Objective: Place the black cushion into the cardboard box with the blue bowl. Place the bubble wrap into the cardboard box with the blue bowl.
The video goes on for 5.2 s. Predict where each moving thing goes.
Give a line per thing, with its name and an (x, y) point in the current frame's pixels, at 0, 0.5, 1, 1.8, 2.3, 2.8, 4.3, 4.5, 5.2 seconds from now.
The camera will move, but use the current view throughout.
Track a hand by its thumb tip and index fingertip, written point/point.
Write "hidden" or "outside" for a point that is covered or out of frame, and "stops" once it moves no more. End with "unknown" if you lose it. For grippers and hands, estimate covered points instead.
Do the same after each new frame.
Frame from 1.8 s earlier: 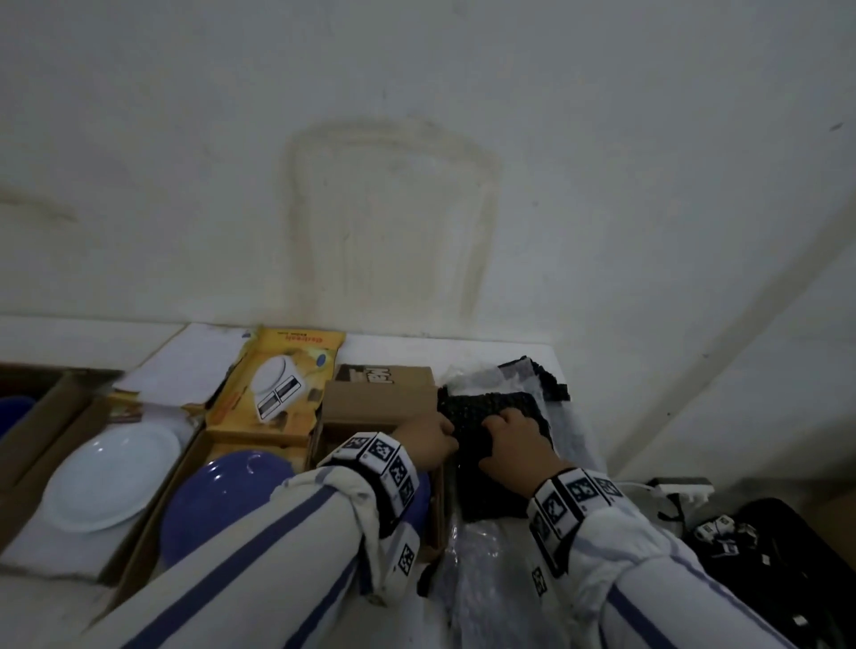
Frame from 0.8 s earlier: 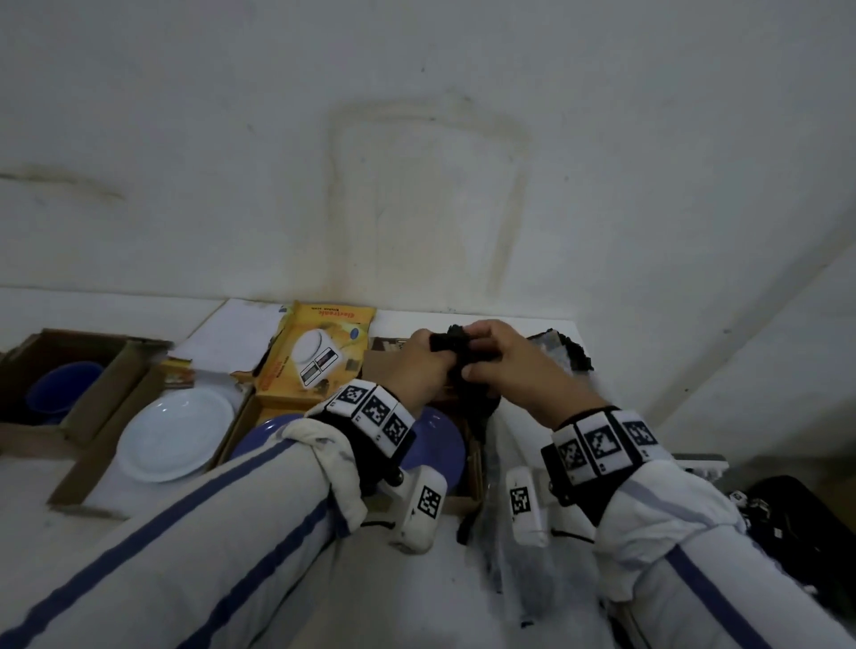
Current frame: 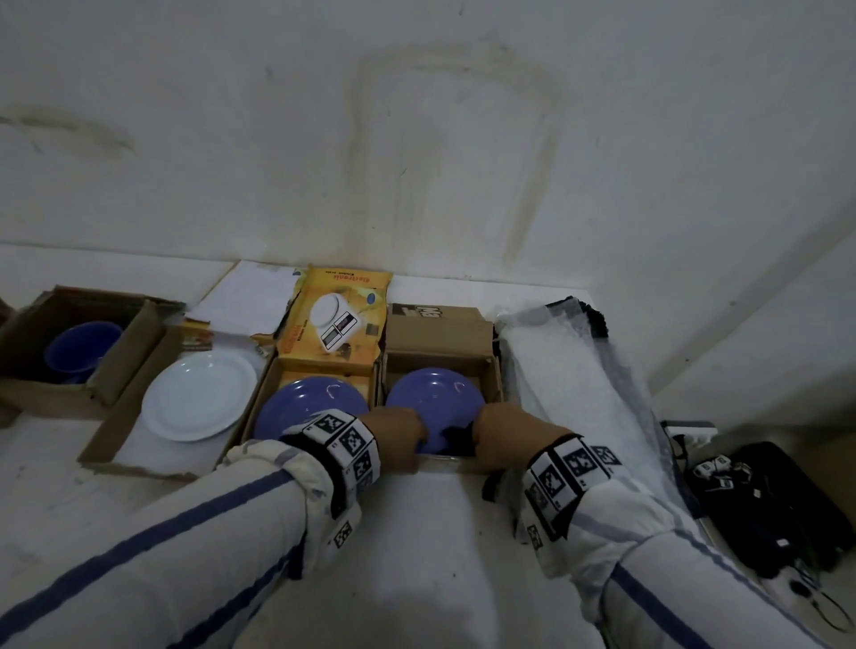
black cushion: (459, 439) (455, 442) (458, 439) (481, 434) stops
bubble wrap sheet: (562, 391) (562, 391) (562, 391) (562, 391) (562, 391) (572, 385) (440, 360) (411, 388) (404, 426)
left hand: (411, 464)/(419, 439) (423, 458)/(408, 452) (425, 459)/(409, 454) (463, 438)/(441, 438) (554, 402)/(554, 413) (537, 390)/(537, 396) (413, 337)/(427, 333) (413, 358)/(412, 360) (391, 422)/(399, 418)
right hand: (471, 442)/(476, 440) (467, 455)/(472, 444) (465, 439)/(467, 428) (514, 384)/(506, 388) (567, 404)/(566, 388) (569, 398)/(564, 384) (466, 358)/(458, 356) (437, 399)/(423, 386) (419, 432)/(415, 425)

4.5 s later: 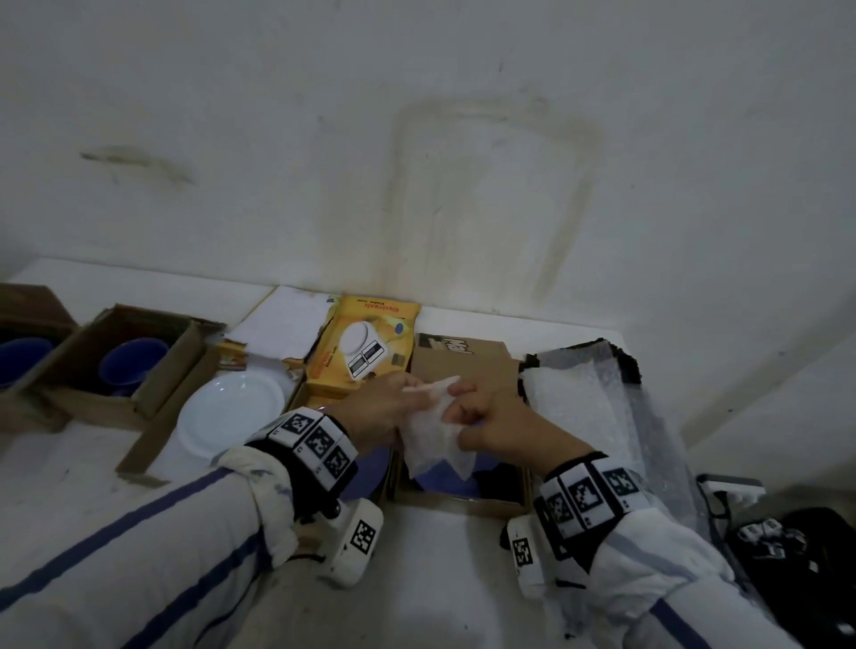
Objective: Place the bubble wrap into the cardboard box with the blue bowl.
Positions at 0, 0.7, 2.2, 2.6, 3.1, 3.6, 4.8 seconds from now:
bubble wrap sheet: (433, 431) (425, 467) (423, 475) (421, 472) hidden hidden (420, 479)
bubble wrap sheet: (582, 412) (582, 412) (582, 412) (582, 412) (582, 412) (638, 466) (435, 401)
left hand: (437, 396)/(436, 398) (412, 458)/(420, 454) (399, 493)/(409, 481) (410, 493)/(402, 484) (543, 473)/(541, 478) (563, 463)/(557, 439) (437, 402)/(451, 388)
right hand: (459, 439)/(446, 426) (439, 470)/(436, 463) (430, 501)/(416, 493) (429, 503)/(413, 482) (595, 450)/(577, 439) (592, 448)/(574, 424) (471, 417)/(447, 399)

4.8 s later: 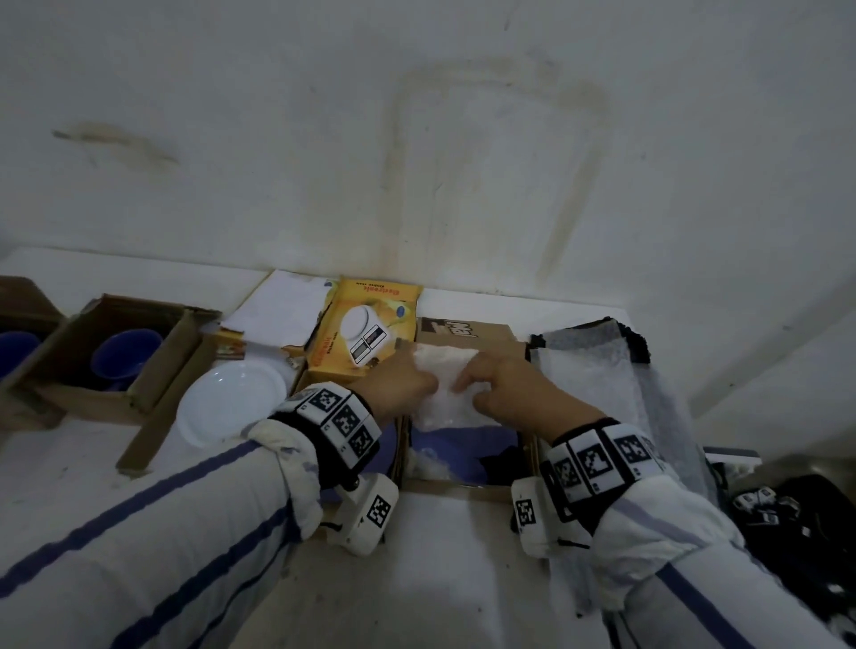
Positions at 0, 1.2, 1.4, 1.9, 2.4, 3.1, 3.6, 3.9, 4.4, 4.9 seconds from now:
bubble wrap sheet: (447, 391) (474, 397) (471, 396) (478, 392) (469, 393) (485, 395) stops
bubble wrap sheet: (595, 385) (595, 385) (595, 385) (595, 385) (595, 385) (595, 385) (595, 385) (568, 453) (530, 439) (448, 368)
left hand: (444, 388)/(458, 373) (416, 408)/(425, 403) (416, 410)/(427, 401) (413, 408)/(424, 405) (414, 411)/(424, 406) (424, 405)/(427, 401) (563, 437)/(555, 443) (583, 446)/(573, 444) (579, 387)/(573, 379) (441, 360)/(446, 363)
right hand: (479, 402)/(453, 384) (484, 398)/(493, 394) (486, 394)/(494, 394) (482, 387)/(486, 384) (466, 395)/(474, 391) (506, 393)/(499, 397) (607, 423)/(591, 413) (611, 429)/(593, 416) (571, 414)/(556, 388) (495, 356)/(481, 355)

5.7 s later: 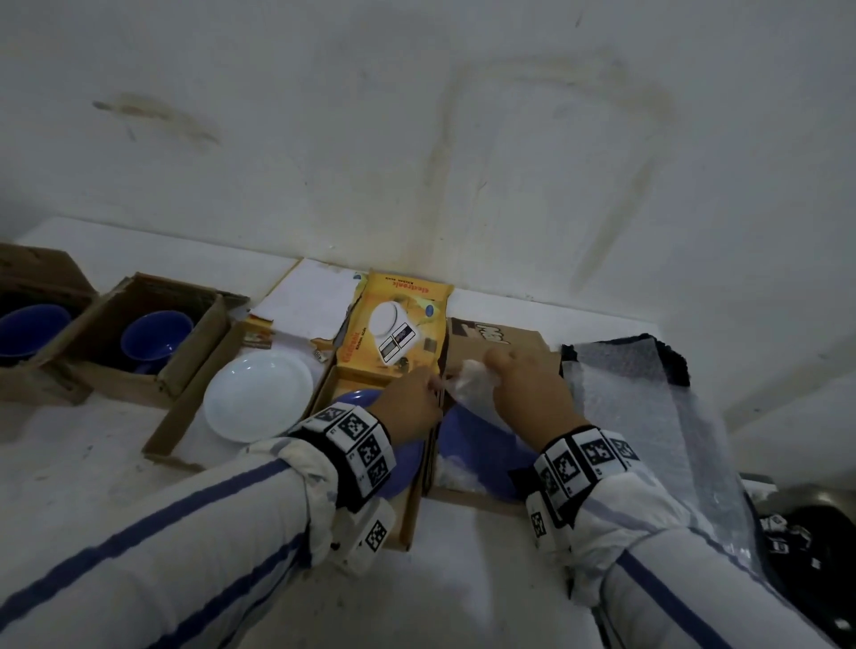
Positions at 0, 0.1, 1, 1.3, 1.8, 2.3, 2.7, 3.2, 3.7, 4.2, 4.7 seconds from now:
bubble wrap sheet: (523, 404) (523, 404) (523, 404) (522, 403) (521, 401) (519, 399) (516, 396) (536, 402) (557, 410) stops
bubble wrap sheet: (472, 391) (474, 386) (451, 410) (467, 401) (456, 404) (495, 393) (500, 394) (492, 402) stops
bubble wrap sheet: (629, 408) (629, 408) (629, 408) (629, 408) (629, 408) (629, 408) (629, 408) (629, 408) (629, 408) (630, 483) (592, 408)
left hand: (439, 410)/(443, 392) (435, 401)/(437, 389) (434, 404)/(443, 390) (434, 405)/(443, 392) (442, 393)/(447, 383) (462, 409)/(471, 400) (464, 414)/(469, 405) (467, 417)/(472, 402) (604, 455)/(603, 464) (664, 397)/(658, 409) (595, 353)/(594, 342)
right hand: (508, 379)/(488, 366) (506, 376)/(488, 361) (458, 429)/(449, 407) (492, 380)/(484, 381) (464, 419)/(453, 393) (532, 407)/(524, 409) (519, 415)/(519, 415) (536, 416)/(518, 402) (657, 444)/(635, 427) (642, 450)/(614, 384) (589, 382)/(578, 365)

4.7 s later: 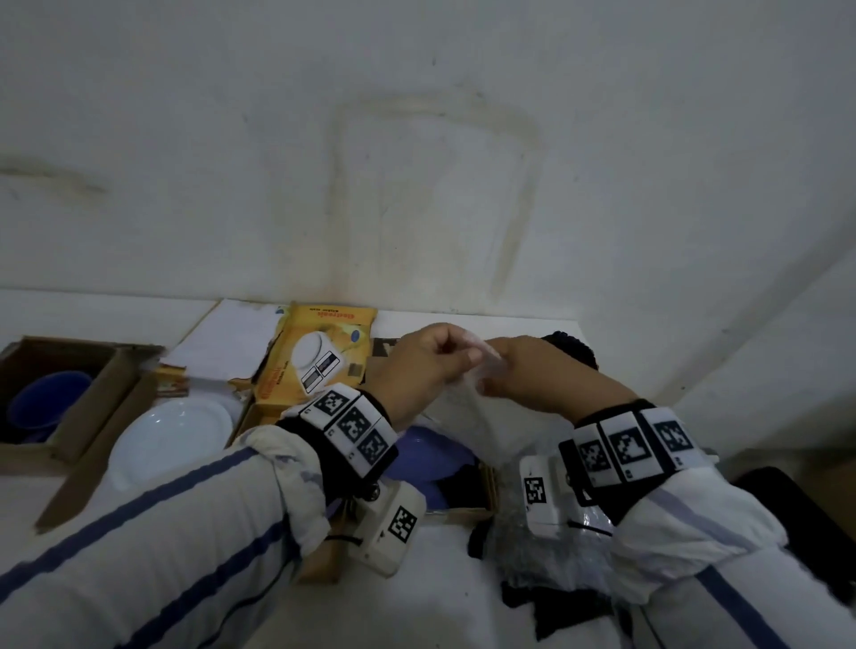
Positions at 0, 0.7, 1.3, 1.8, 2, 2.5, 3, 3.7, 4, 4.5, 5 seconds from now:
bubble wrap sheet: (488, 408) (408, 384) (412, 447) (417, 452) (419, 451) (418, 449) (416, 451) (410, 416) stops
bubble wrap sheet: (542, 551) (542, 551) (542, 551) (542, 551) (542, 551) (542, 551) (542, 551) (542, 551) (542, 551) (565, 468) (532, 436)
left hand: (479, 355)/(477, 345) (374, 377)/(375, 367) (373, 454)/(377, 451) (376, 463)/(395, 422) (377, 461)/(394, 427) (372, 462)/(392, 435) (369, 478)/(391, 440) (483, 440)/(496, 445) (483, 437)/(491, 439) (503, 419)/(492, 447) (470, 365)/(469, 376)
right hand: (478, 384)/(472, 369) (463, 392)/(451, 389) (464, 467)/(453, 468) (445, 456)/(445, 435) (445, 476)/(449, 456) (456, 453)/(452, 435) (465, 469)/(453, 448) (513, 479)/(509, 448) (520, 459)/(519, 438) (525, 439)/(521, 431) (541, 376)/(557, 371)

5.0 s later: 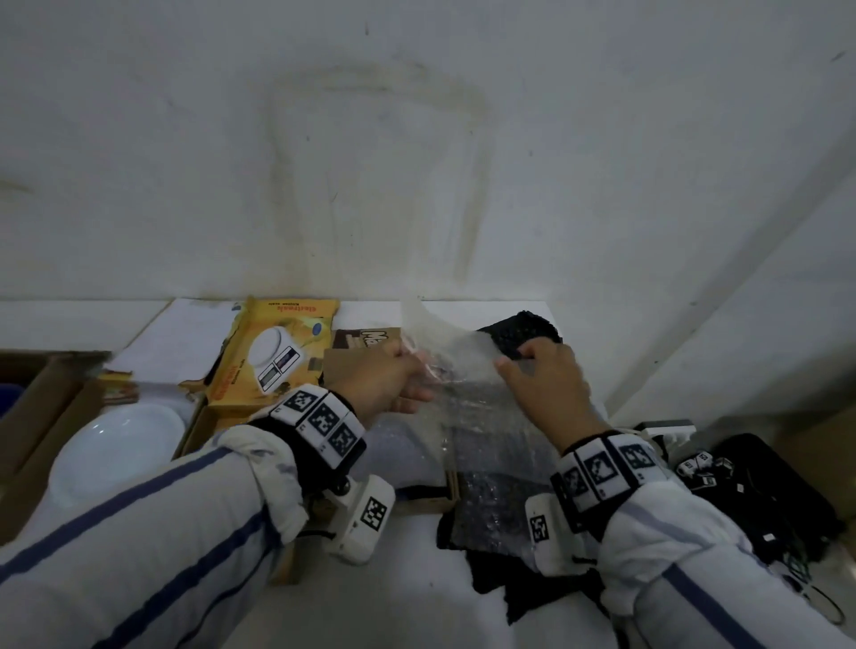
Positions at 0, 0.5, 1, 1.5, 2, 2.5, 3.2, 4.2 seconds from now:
bubble wrap sheet: (475, 422) (370, 336) (359, 430) (363, 433) (373, 438) (377, 439) (376, 446) (387, 448)
left hand: (425, 352)/(423, 363) (315, 329)/(316, 356) (318, 464)/(305, 443) (335, 478)/(343, 415) (339, 490)/(368, 400) (342, 484)/(365, 401) (336, 485)/(363, 410) (334, 488)/(366, 414)
right hand: (498, 359)/(516, 352) (461, 342)/(462, 329) (431, 463)/(426, 430) (424, 431)/(421, 420) (415, 462)/(416, 389) (441, 462)/(417, 410) (404, 436)/(388, 391) (444, 471)/(443, 444)

